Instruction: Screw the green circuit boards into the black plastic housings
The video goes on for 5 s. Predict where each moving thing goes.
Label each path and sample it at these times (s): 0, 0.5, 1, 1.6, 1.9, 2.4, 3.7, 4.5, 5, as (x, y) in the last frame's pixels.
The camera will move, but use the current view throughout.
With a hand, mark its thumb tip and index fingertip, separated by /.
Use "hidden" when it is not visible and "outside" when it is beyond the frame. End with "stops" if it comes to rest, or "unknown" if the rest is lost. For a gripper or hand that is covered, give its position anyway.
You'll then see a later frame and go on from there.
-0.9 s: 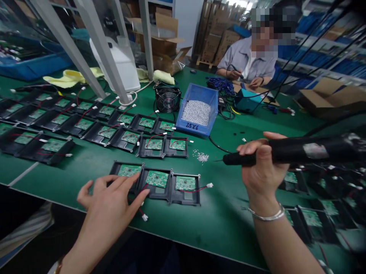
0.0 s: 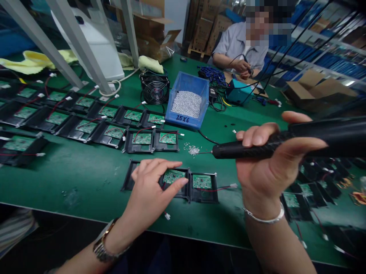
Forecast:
black electric screwdriver: (297, 142) (312, 182) (335, 199) (310, 183) (293, 179) (279, 186) (299, 188) (310, 193) (339, 196)
left hand: (180, 175)/(178, 166) (190, 174)/(188, 177) (205, 182)/(200, 179) (198, 189)/(202, 186) (198, 185)/(203, 187) (198, 185)/(203, 187) (196, 191)/(202, 185) (200, 191)/(203, 185) (201, 190)/(205, 184)

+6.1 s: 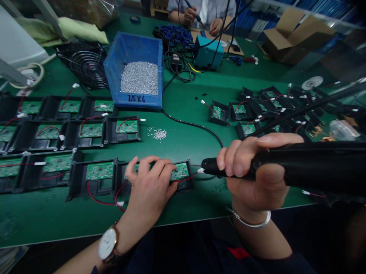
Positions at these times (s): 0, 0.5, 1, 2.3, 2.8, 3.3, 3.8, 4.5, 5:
black electric screwdriver: (289, 165) (234, 167) (224, 169) (211, 144) (178, 106) hidden hidden hidden (156, 222)
black housing with green circuit board: (180, 175) (179, 177) (179, 177) (175, 180) (174, 180) (161, 185) (161, 185) (173, 182) (170, 184)
left hand: (172, 176)/(175, 169) (176, 177)/(174, 172) (175, 177)/(175, 172) (173, 174)/(174, 173) (177, 190)/(169, 178) (152, 166)/(145, 155) (148, 167)/(149, 170) (165, 180)/(166, 170) (165, 177)/(167, 173)
right hand: (270, 173)/(268, 145) (237, 172)/(241, 149) (224, 175)/(232, 150) (202, 147)/(213, 117) (151, 115)/(163, 100) unknown

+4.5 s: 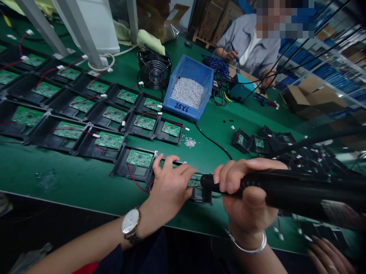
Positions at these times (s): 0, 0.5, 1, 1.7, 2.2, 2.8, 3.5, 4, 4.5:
black electric screwdriver: (289, 192) (273, 206) (288, 176) (305, 142) (318, 171) (333, 186) (321, 221) (307, 226) hidden
left hand: (189, 184)/(196, 175) (191, 181)/(195, 178) (189, 183)/(196, 173) (193, 171)/(189, 158) (190, 163)/(190, 166) (196, 170)/(196, 173) (195, 182)/(198, 172) (194, 183)/(198, 172) (199, 211)/(204, 175)
right hand: (255, 196)/(254, 167) (216, 199)/(230, 179) unknown

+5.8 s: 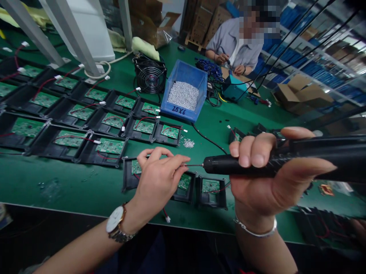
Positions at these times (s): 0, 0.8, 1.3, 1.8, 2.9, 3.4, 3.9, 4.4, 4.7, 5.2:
black electric screwdriver: (289, 160) (296, 176) (292, 181) (299, 182) (266, 191) (253, 202) (256, 161) (259, 129) (250, 126) (263, 136)
left hand: (185, 165)/(189, 162) (189, 170)/(190, 172) (195, 177)/(191, 172) (178, 186)/(186, 179) (182, 184)/(185, 178) (183, 185)/(186, 179) (183, 184)/(185, 177) (188, 180)/(184, 165) (182, 174)/(179, 164) (180, 167)/(176, 157)
right hand: (335, 163)/(294, 134) outside/(350, 154) outside/(348, 154) outside/(351, 155) (255, 203)/(256, 174) (219, 206)/(229, 186) unknown

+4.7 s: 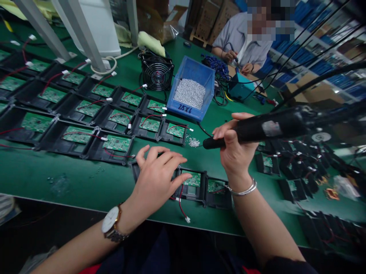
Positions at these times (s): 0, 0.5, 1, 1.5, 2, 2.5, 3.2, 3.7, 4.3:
black electric screwdriver: (266, 128) (286, 140) (286, 157) (262, 175) (252, 181) (259, 176) (263, 129) (294, 160) (303, 173)
left hand: (188, 173)/(186, 163) (187, 166)/(183, 156) (184, 162)/(184, 165) (186, 184)/(189, 170) (184, 180)/(188, 173) (185, 180)/(186, 174) (189, 174)/(191, 166) (190, 163)/(189, 164) (193, 167)/(192, 168)
right hand: (228, 134)/(237, 118) (286, 144)/(279, 116) unknown

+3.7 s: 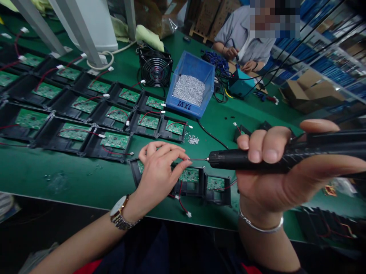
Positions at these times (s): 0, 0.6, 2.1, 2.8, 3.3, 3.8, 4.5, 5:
black electric screwdriver: (295, 155) (304, 168) (283, 174) (273, 179) (291, 187) (323, 177) (341, 195) (354, 202)
black housing with green circuit board: (190, 182) (190, 182) (193, 181) (192, 181) (197, 184) (225, 179) stops
black housing with green circuit board: (145, 170) (145, 170) (145, 170) (145, 170) (150, 171) (185, 177) (193, 173) (170, 164)
left hand: (189, 160)/(187, 161) (191, 164)/(191, 165) (191, 194)/(194, 167) (189, 192)/(195, 167) (185, 204)/(184, 155) (190, 206)/(181, 161) (201, 195)/(194, 178) (168, 180)/(171, 168)

